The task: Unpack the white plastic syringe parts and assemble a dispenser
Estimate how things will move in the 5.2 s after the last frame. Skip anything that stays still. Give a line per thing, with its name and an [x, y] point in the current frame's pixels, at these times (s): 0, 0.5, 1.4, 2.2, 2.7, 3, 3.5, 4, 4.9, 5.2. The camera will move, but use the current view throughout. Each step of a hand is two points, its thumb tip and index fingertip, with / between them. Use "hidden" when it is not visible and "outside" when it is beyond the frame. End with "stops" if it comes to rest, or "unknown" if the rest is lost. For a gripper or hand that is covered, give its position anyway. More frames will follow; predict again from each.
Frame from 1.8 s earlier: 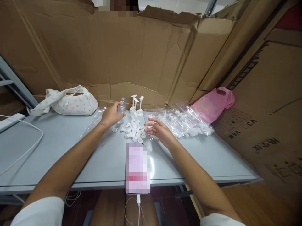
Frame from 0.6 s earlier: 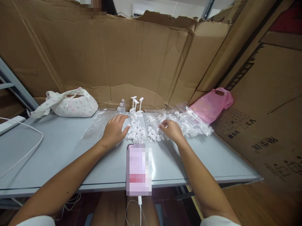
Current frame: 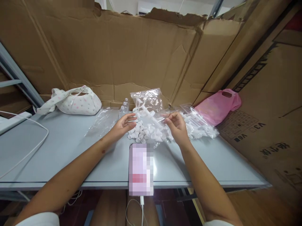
clear plastic bag: [150, 114] [133, 116] [132, 115] [138, 116] [145, 112] [146, 113] [147, 113] [140, 119] [141, 121] [142, 126]
clear syringe with white plunger: [150, 121] [143, 127] [141, 121] [144, 118] [150, 114] [150, 115] [152, 115] [149, 119] [146, 119] [143, 128]
left hand: [136, 123]/[136, 116] [136, 123]/[137, 117] [127, 117]/[131, 113] [132, 121]/[136, 123] [123, 114]/[118, 105] [127, 120]/[126, 117] [111, 108]/[112, 110] [121, 115]/[123, 112] [121, 117]/[125, 118] [128, 138]/[135, 127]
right hand: [165, 118]/[170, 120] [160, 121]/[153, 121] [165, 117]/[160, 117] [155, 124]/[153, 122] [163, 118]/[166, 119] [162, 119]/[163, 119] [165, 117]/[169, 119] [162, 122]/[168, 123] [162, 122]/[166, 122] [161, 126]/[165, 125]

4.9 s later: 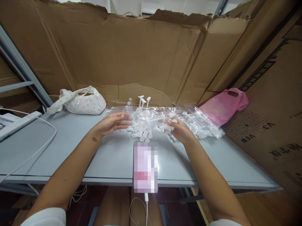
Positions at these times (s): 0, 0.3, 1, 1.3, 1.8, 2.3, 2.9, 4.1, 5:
clear plastic bag: [145, 120] [147, 124] [150, 114] [151, 112] [151, 113] [151, 113] [164, 111] [174, 105] [144, 147]
clear syringe with white plunger: [150, 118] [148, 127] [117, 117] [106, 130] [121, 133] [123, 136] [125, 140] stops
left hand: [126, 116]/[129, 117] [133, 136]/[139, 126] [108, 122]/[105, 124] [101, 136]/[98, 137] [119, 138]/[114, 142] [129, 127]/[125, 124] [132, 117]/[129, 118] [143, 126]/[145, 120] [136, 121]/[134, 124]
right hand: [166, 121]/[170, 121] [165, 125]/[169, 124] [171, 118]/[169, 113] [171, 117]/[170, 112] [170, 117]/[169, 113] [170, 117]/[168, 114] [181, 116]/[170, 108] [170, 114]/[167, 110] [154, 142]/[147, 139]

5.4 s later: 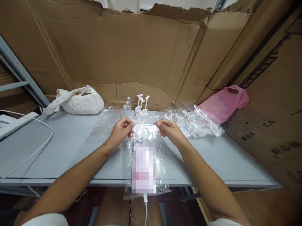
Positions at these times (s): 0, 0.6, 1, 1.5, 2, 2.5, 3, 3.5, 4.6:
clear plastic bag: [145, 160] [143, 166] [139, 161] [143, 125] [143, 115] [150, 104] [153, 101] [155, 102] [151, 100]
left hand: [135, 124]/[132, 127] [135, 123]/[133, 125] [131, 119]/[128, 121] [132, 121]/[130, 123] [134, 122]/[132, 125] [137, 126]/[134, 129] [134, 123]/[133, 124] [139, 132]/[142, 128] [137, 128]/[127, 108]
right hand: [156, 123]/[155, 125] [156, 123]/[156, 125] [153, 127]/[152, 127] [157, 123]/[154, 124] [154, 127]/[153, 128] [160, 120]/[155, 121] [155, 127]/[150, 125] [159, 123]/[152, 123] [149, 131]/[150, 130]

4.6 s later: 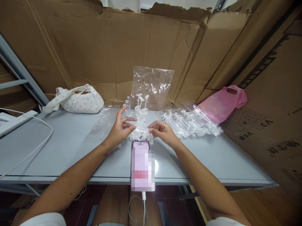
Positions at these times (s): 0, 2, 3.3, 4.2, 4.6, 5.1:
clear plastic bag: [150, 99] [101, 113] [101, 123] stops
clear syringe with white plunger: [122, 139] [122, 139] [140, 124] [154, 124] [151, 126] [154, 125]
left hand: [136, 127]/[127, 107] [93, 114]/[91, 104] [131, 127]/[136, 119] [141, 135]/[140, 128] [143, 135]/[139, 138] [142, 133]/[139, 131]
right hand: [148, 130]/[149, 129] [151, 127]/[148, 130] [158, 119]/[149, 122] [147, 133]/[147, 125] [146, 135]/[148, 127] [148, 135]/[151, 123]

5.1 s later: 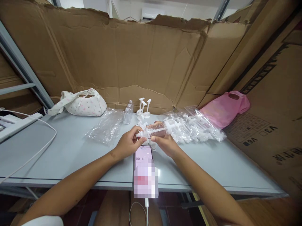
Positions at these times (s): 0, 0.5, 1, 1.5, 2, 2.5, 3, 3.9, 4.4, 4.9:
clear syringe with white plunger: [157, 130] [157, 132] [157, 131] [157, 131] [158, 130] [158, 131] [161, 129] [161, 123] [143, 132] [144, 130]
left hand: [145, 137]/[142, 135] [142, 133]/[142, 144] [142, 133]/[140, 142] [144, 140]/[140, 135] [145, 138]/[143, 133] [142, 131]/[142, 133] [141, 133]/[141, 134] [134, 130]/[136, 126] [142, 135]/[145, 130] [143, 132]/[144, 127]
right hand: [151, 139]/[154, 127] [150, 142]/[153, 129] [150, 141]/[153, 130] [150, 139]/[153, 129] [151, 139]/[154, 128] [151, 140]/[154, 127] [152, 137]/[155, 126] [154, 134]/[154, 127] [147, 143]/[140, 137] [146, 142]/[144, 126]

